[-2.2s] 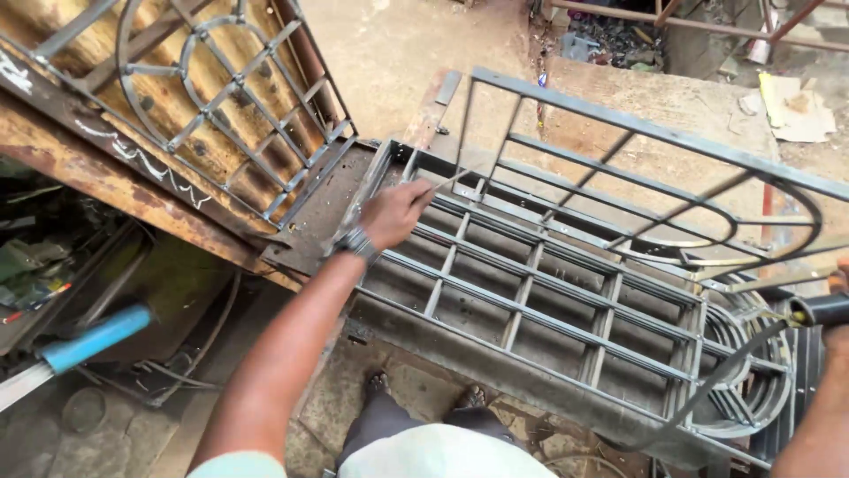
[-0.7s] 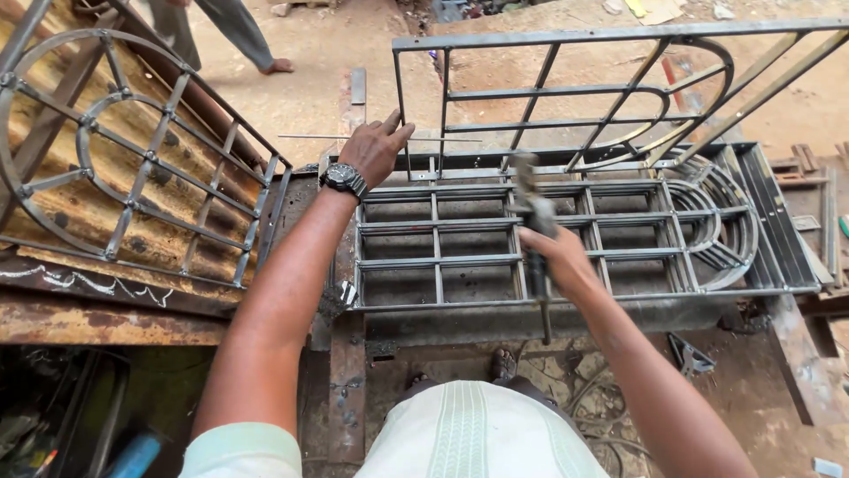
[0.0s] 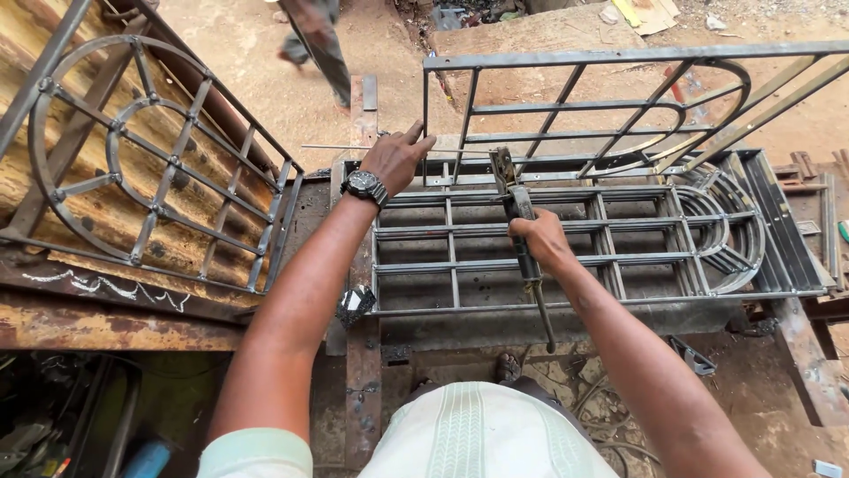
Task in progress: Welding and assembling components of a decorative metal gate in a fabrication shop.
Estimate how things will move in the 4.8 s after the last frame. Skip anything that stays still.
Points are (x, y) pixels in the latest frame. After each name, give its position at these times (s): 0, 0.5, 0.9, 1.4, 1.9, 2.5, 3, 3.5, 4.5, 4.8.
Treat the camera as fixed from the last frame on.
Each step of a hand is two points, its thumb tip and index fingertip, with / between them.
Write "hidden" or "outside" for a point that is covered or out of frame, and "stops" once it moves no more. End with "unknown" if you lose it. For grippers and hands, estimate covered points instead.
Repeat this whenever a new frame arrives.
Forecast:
arched metal grille panel: (613, 117) (613, 117) (613, 117) (591, 116) (594, 127) (582, 134) (585, 122) (579, 128) (568, 124) (572, 119)
black and blue electrode holder: (517, 206) (513, 205) (516, 204) (641, 330) (619, 271) (583, 258) (594, 289) (573, 270) (585, 259) (585, 255)
thin welding rod: (395, 149) (395, 149) (399, 146) (527, 226) (532, 200) (499, 208) (521, 213) (502, 210) (503, 204) (506, 201)
left hand: (410, 147)/(433, 134) (410, 148)/(435, 139) (421, 151)/(436, 136) (427, 142)/(415, 140) (403, 133)/(396, 127) (386, 135)/(380, 131) stops
right hand: (513, 226)/(515, 232) (511, 226)/(513, 234) (515, 220)/(514, 219) (649, 337)/(624, 320) (606, 300)/(615, 268) (562, 305)/(582, 250) (601, 276)/(585, 277) (549, 319)/(580, 264) (570, 298)/(586, 255) (572, 292)/(584, 250)

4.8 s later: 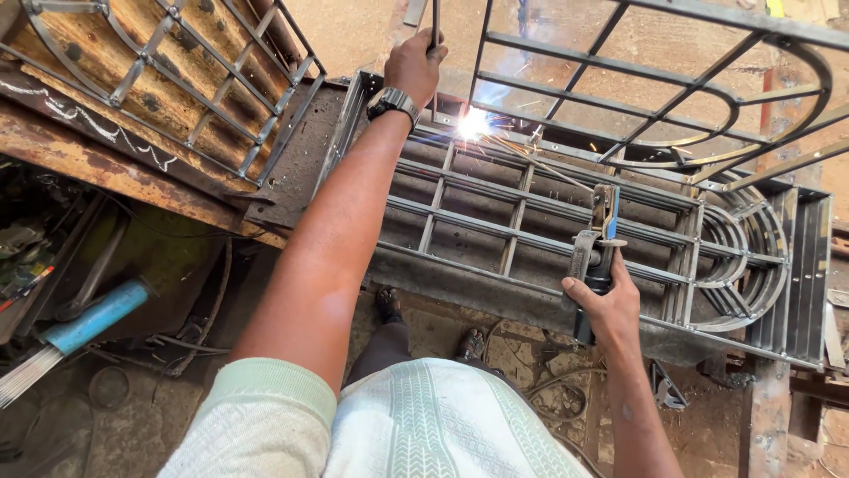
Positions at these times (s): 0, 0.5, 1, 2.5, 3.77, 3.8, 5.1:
arched metal grille panel: (643, 80) (669, 99) (669, 76) (636, 80) (625, 82) (625, 82) (609, 112)
black and blue electrode holder: (597, 250) (588, 270) (557, 262) (545, 233) (547, 223) (547, 224) outside
thin welding rod: (537, 162) (558, 187) (520, 163) (496, 148) (494, 144) (494, 145) hidden
left hand: (444, 48)/(440, 38) (455, 50)/(451, 38) (457, 42)/(453, 33) (451, 35)/(441, 34) (442, 33)/(428, 39) (443, 32)/(427, 39) (460, 58)/(453, 50)
right hand: (565, 281)/(599, 245) (556, 294)/(580, 268) (510, 298)/(552, 263) (510, 261)/(538, 237) (515, 254)/(538, 229) (515, 254)/(537, 229) outside

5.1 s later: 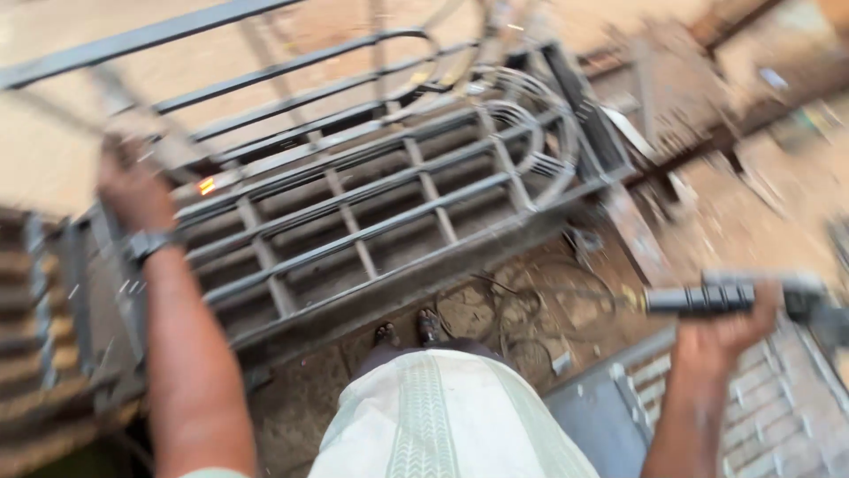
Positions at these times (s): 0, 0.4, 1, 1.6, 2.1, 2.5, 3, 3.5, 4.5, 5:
arched metal grille panel: (285, 86) (263, 54) (246, 121) (251, 144) (284, 118) (334, 128) (248, 103) (1, 113) hidden hidden
black and blue electrode holder: (743, 297) (752, 212) (655, 216) hidden hidden hidden hidden hidden hidden hidden
left hand: (126, 138)/(118, 133) (102, 168)/(106, 170) (61, 174)/(72, 169) (80, 189)/(96, 194) (113, 181)/(125, 183) (89, 230)/(102, 246) (106, 291)/(135, 285) (138, 304)/(125, 297) (358, 474)/(371, 459) (391, 443)/(401, 435)
right hand: (768, 284)/(748, 281) (742, 200)/(744, 199) (664, 202)/(660, 198) (595, 24)/(595, 16) outside/(487, 19) (503, 63)/(509, 48) (204, 35)/(192, 22) (35, 1)/outside unknown

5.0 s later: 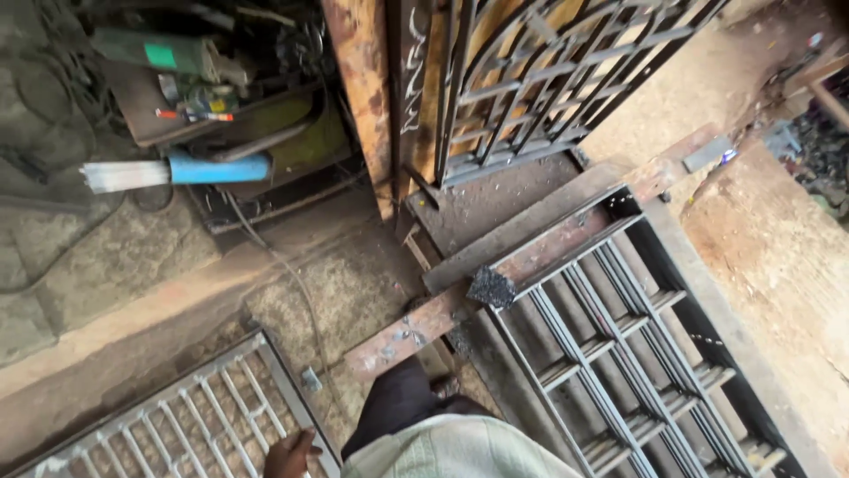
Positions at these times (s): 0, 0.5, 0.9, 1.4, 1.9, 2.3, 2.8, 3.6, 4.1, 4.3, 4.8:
arched metal grille panel: hidden (519, 66) (502, 94) stops
dark welding glass piece: (491, 287) (491, 287) (491, 287) (491, 287) (490, 288) (503, 295) (495, 272) (545, 430) (489, 424) (457, 399) (521, 422)
left hand: (314, 427)/(316, 430) (306, 441)/(307, 431) (313, 406)/(313, 411) (376, 334)/(374, 325) (468, 263)/(461, 214) (470, 267)/(470, 228) (470, 231)/(466, 194) (473, 333)/(479, 306) (419, 346)/(422, 330) (393, 333)/(398, 317) (462, 340)/(463, 323)

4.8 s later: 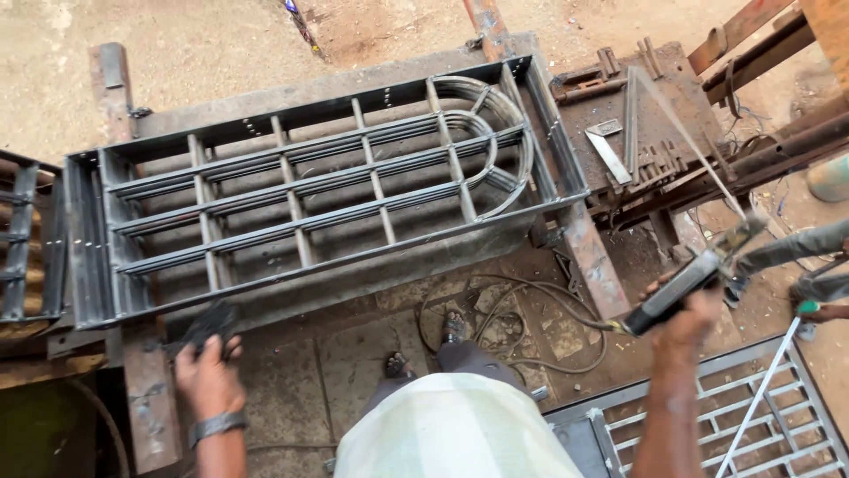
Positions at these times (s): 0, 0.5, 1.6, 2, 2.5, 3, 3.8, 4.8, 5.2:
black and blue electrode holder: (696, 272) (639, 212) (582, 110) stops
thin welding rod: (690, 143) (596, 103) (499, 68) (526, 76) stops
dark welding glass piece: (210, 327) (238, 264) (408, 83) (514, 59) (516, 60) (510, 64) stops
left hand: (214, 339)/(200, 334) (251, 281)/(243, 275) (398, 131)/(384, 122) (478, 108)/(474, 97) stops
right hand: (693, 278)/(695, 265) (599, 239)/(638, 208) (556, 165)/(578, 123) stops

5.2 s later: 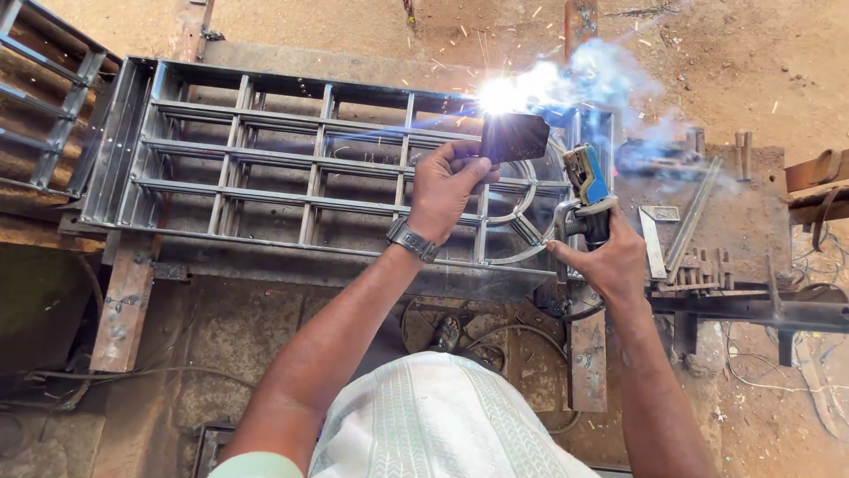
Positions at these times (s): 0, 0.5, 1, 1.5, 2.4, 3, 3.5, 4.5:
black and blue electrode holder: (588, 200) (588, 201) (586, 200) (586, 200) (600, 196) (596, 191) (594, 193) (580, 249)
thin welding rod: (556, 142) (557, 143) (555, 142) (556, 140) (560, 139) (538, 121) (560, 137) (524, 166)
dark welding glass piece: (515, 137) (514, 136) (514, 136) (513, 136) (513, 138) (423, 97) (515, 121) (410, 118)
left hand: (485, 162)/(484, 149) (485, 163)/(484, 149) (484, 161)/(484, 148) (485, 162)/(483, 148) (485, 162)/(484, 149) (422, 127)/(415, 122) (482, 146)/(485, 134) (407, 147)/(400, 141)
right hand: (549, 244)/(587, 205) (549, 245)/(588, 204) (549, 242)/(590, 205) (549, 242)/(589, 202) (560, 235)/(593, 206) (555, 229)/(593, 201) (554, 230)/(594, 199) (542, 287)/(576, 260)

